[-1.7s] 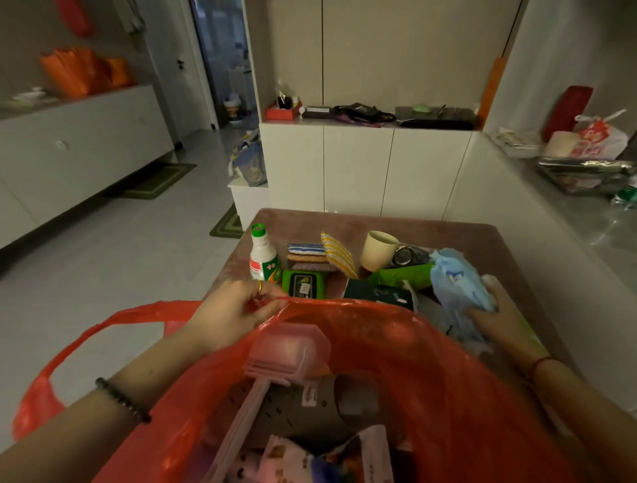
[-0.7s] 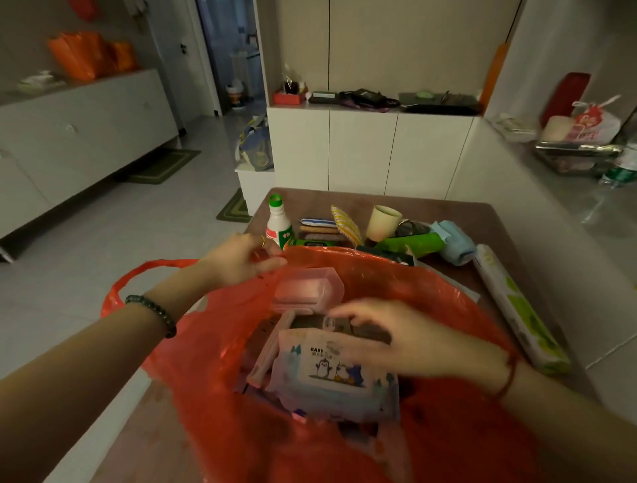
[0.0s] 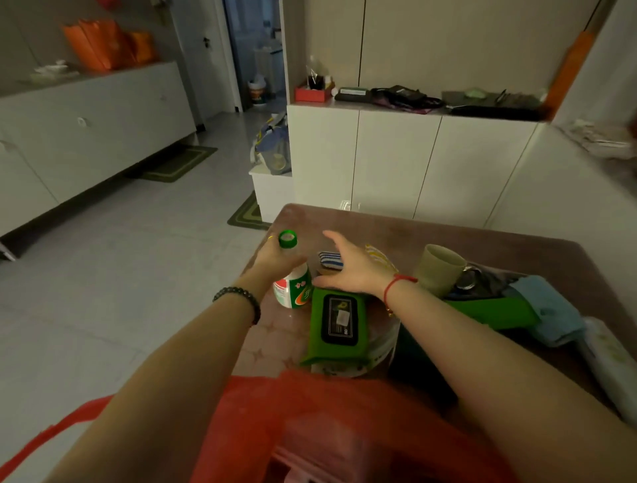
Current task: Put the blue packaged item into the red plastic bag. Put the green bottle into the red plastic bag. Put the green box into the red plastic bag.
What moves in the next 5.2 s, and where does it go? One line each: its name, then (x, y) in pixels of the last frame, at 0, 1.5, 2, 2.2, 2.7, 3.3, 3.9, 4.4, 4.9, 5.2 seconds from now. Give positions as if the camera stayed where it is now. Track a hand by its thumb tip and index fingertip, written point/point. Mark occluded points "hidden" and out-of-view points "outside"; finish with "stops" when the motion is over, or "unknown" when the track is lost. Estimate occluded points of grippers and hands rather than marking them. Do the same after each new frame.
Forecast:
red plastic bag: (338, 433) outside outside outside (295, 462) outside outside outside (333, 467) (275, 450)
white bottle with green cap and label: (292, 273) outside outside outside stops
dark green box: (418, 364) (418, 364) (418, 364) (418, 364) (425, 346) outside outside outside stops
green wipes pack: (493, 312) (493, 312) (493, 312) (493, 312) (493, 312) (493, 312) (493, 312) (493, 312) (468, 331) (486, 328)
left hand: (305, 256)/(285, 239) (224, 381)/(219, 413) (285, 450)/(273, 465) (287, 440)/(272, 451) (270, 382)/(264, 386) (242, 323)/(240, 354) (221, 348)/(221, 368) outside/(233, 382) (282, 375)/(278, 367) (259, 354)/(269, 355)
right hand: (311, 281)/(323, 228) outside/(320, 476) outside (435, 321)/(429, 279) (421, 384)/(412, 307) unknown

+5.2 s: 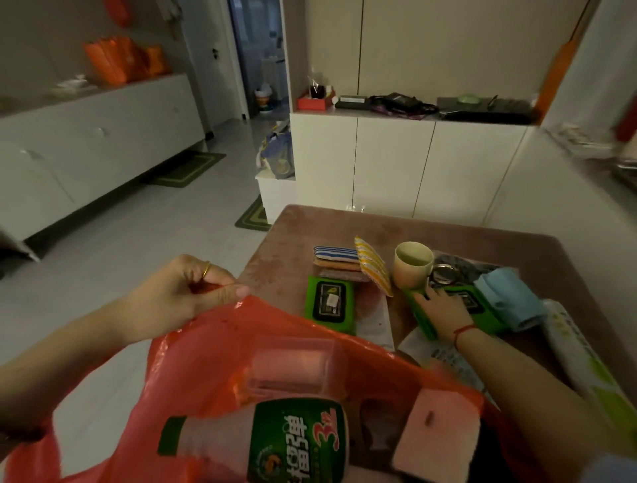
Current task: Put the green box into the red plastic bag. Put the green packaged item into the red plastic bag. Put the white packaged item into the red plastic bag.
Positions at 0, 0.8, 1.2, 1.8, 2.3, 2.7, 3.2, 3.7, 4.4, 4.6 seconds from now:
red plastic bag: (269, 393) (325, 449) (345, 432) (331, 425) (308, 344) (292, 369) (303, 377) (302, 381) (336, 382) (327, 377)
green wipes pack: (458, 310) (225, 477) (263, 383) outside stops
left hand: (250, 294)/(260, 305) (250, 314)/(234, 332) (250, 303)/(249, 313) (139, 349)/(109, 370) outside (35, 245)/outside (283, 357)/(290, 244) (296, 295)/(289, 280) outside/(249, 384) (183, 472)/(219, 383)
right hand: (430, 316)/(411, 287) outside/(162, 432) (278, 410)/(246, 334) outside outside/(618, 177) (506, 281)/(483, 287) (484, 385)/(483, 390) outside/(487, 482) outside/(268, 468) outside/(277, 418)

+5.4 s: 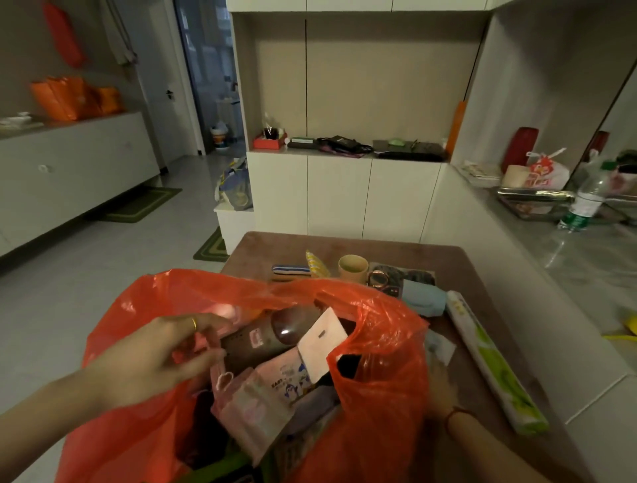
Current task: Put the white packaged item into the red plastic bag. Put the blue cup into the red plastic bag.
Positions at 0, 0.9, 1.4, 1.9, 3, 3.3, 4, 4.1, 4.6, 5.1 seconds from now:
red plastic bag: (264, 383) (271, 357) (271, 357) (271, 357) (271, 357) (271, 357) (271, 357) (271, 357) (284, 367) (277, 369)
flat white printed packet: (439, 349) (391, 315) (361, 271) (314, 249) (295, 245) (308, 243) (266, 133) (219, 189) (247, 337) (299, 294)
packaged black eye mask: (403, 278) (403, 278) (403, 278) (403, 278) (402, 280) (444, 228) (308, 223) (296, 215) (279, 374) (270, 349)
blue octagonal cup: (423, 299) (423, 299) (423, 299) (422, 306) (377, 303) (377, 303) hidden hidden hidden hidden
left hand: (225, 357)/(235, 337) (378, 273)/(377, 288) (358, 264)/(362, 256) (320, 242)/(323, 236) (306, 234)/(310, 226) (314, 226)/(321, 218) (262, 174)/(291, 183) (189, 151)/(243, 175) (157, 312)/(150, 272) (150, 291)/(158, 283)
right hand: (403, 375)/(426, 340) (408, 322)/(410, 330) (401, 242)/(396, 239) (406, 309)/(406, 275) (407, 280)/(430, 280) (438, 229)/(451, 222) (307, 225)/(308, 218) (294, 229)/(298, 235) (268, 407)/(265, 392) (265, 357)/(268, 350)

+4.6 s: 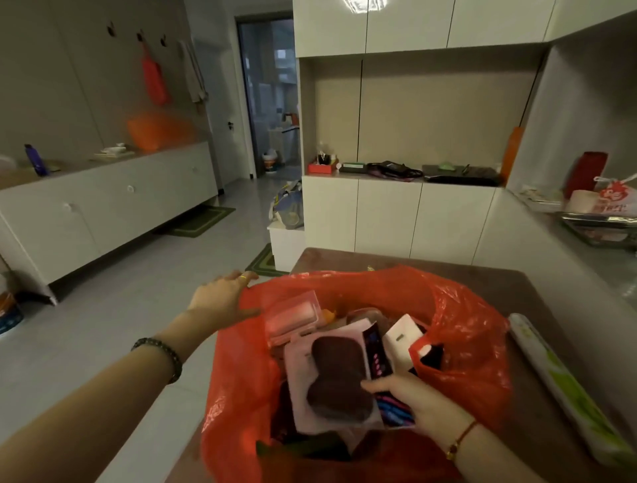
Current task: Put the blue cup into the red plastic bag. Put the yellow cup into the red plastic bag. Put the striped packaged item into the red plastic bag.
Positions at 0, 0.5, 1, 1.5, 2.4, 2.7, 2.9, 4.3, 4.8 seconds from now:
red plastic bag: (348, 373) (348, 371) (360, 346) (365, 313) (359, 306) (359, 306) (359, 306) (346, 377) (345, 362)
flat white printed packet: (323, 339) (368, 304) (379, 339) (379, 339) (379, 339) (379, 339) (379, 339) hidden hidden
packaged black eye mask: (346, 378) (334, 356) (324, 375) (324, 375) (324, 375) (324, 375) (324, 375) hidden hidden
blue octagonal cup: hidden hidden hidden (431, 306) (372, 260) (369, 257) (356, 244) (299, 360) (299, 360)
pale yellow cup: (424, 278) (424, 278) (424, 278) (424, 278) (410, 290) (417, 286) (431, 221) (362, 346) (364, 347)
left hand: (262, 306)/(254, 274) (255, 289)/(259, 283) (354, 256)/(348, 248) (415, 277)/(415, 267) (382, 267)/(369, 234) (380, 262)/(365, 231) (370, 252)/(354, 221) (269, 285)/(272, 288) (292, 249)/(292, 268)
right hand: (357, 395)/(352, 382) (350, 353)/(350, 348) (444, 252)/(452, 235) (418, 309)/(429, 289) (398, 278)/(413, 256) (408, 288)/(423, 264) (419, 229)/(448, 203) (371, 338)/(346, 316) (354, 273)/(372, 250)

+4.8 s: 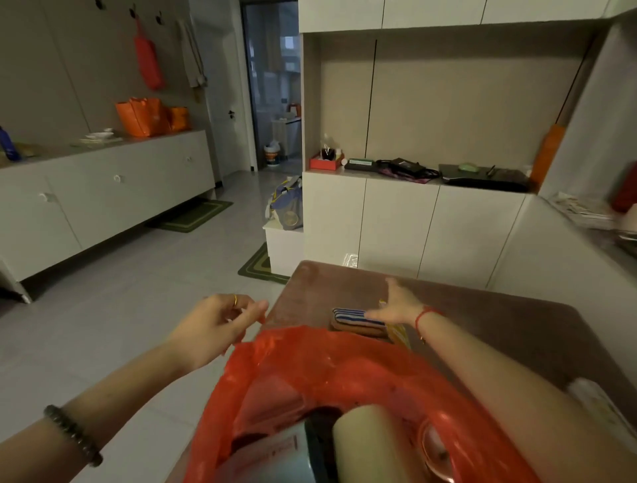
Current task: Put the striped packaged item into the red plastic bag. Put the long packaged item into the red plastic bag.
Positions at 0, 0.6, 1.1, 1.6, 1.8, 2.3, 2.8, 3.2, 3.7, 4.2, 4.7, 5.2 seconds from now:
red plastic bag: (343, 408) (343, 408) (343, 408) (343, 408) (343, 408) (343, 408) (343, 408) (343, 408) (343, 408) (350, 457) (354, 445) (348, 455)
yellow striped sponge: (398, 335) (339, 276) (303, 289) (319, 289) (300, 307) (293, 308) (293, 308) (290, 307) (295, 297) (405, 301) outside outside
blue striped sponge: (356, 318) (356, 318) (350, 312) (320, 263) (307, 285) (304, 289) (299, 300) (295, 300) (299, 285) (314, 284) (302, 400) outside
orange woven sponge: (356, 329) (356, 329) (356, 329) (356, 329) (358, 316) (361, 283) (308, 282) (310, 282) (314, 269) (224, 396) hidden hidden
purple glittery sponge: hidden (360, 336) (360, 336) (360, 336) (360, 336) (360, 336) (360, 336) (371, 319) (359, 257) (328, 438) outside hidden
left hand: (266, 301)/(267, 325) (329, 256)/(347, 277) (284, 273)/(300, 284) (316, 261)/(331, 271) (310, 278)/(308, 282) (299, 277)/(297, 279) (306, 276)/(298, 278) (304, 272)/(293, 274) (328, 246)/(321, 234) (246, 447)/(217, 350) (138, 475)/(172, 414) outside
right hand: (362, 316)/(387, 280) (370, 297)/(342, 267) (351, 319)/(357, 299) (331, 280)/(336, 267) (320, 288)/(313, 277) (368, 287)/(370, 295) (333, 288)/(326, 274) (384, 322)/(378, 316) (362, 266)/(363, 238) (297, 440)/(380, 293) outside outside

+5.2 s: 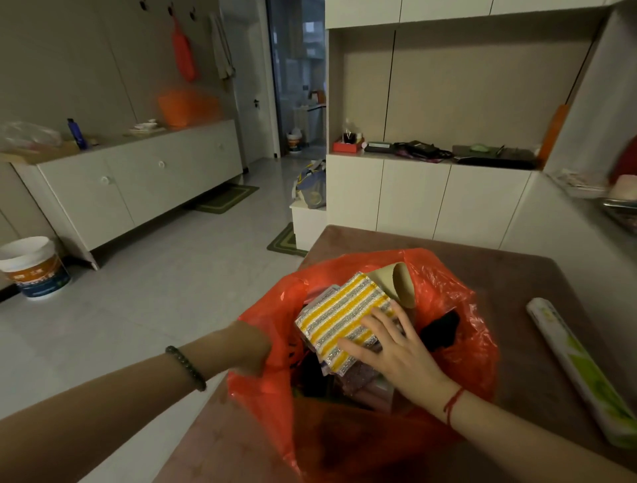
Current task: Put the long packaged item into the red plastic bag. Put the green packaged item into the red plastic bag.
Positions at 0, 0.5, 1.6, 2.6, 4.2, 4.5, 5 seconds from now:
red plastic bag: (363, 364) (375, 354) (363, 338) (354, 345) (365, 348) (364, 343) (361, 333)
yellow striped sponge: (345, 321) (309, 336) (363, 336) (363, 336) (363, 336) (363, 336) hidden
blue striped sponge: (340, 272) (336, 315) (397, 334) (397, 334) (397, 334) (397, 334) hidden
long white and green plastic wrap roll: (582, 370) (582, 370) (582, 370) (595, 367) (366, 275) (366, 275) hidden
left hand: (292, 351)/(290, 330) (295, 261)/(304, 265) (297, 166)/(304, 140) (331, 205)/(345, 194) (287, 217)/(291, 207) unknown
right hand: (380, 339)/(341, 328) (314, 391)/(299, 384) (524, 220)/(512, 211) (553, 380)/(554, 383) (497, 267)/(483, 247) unknown

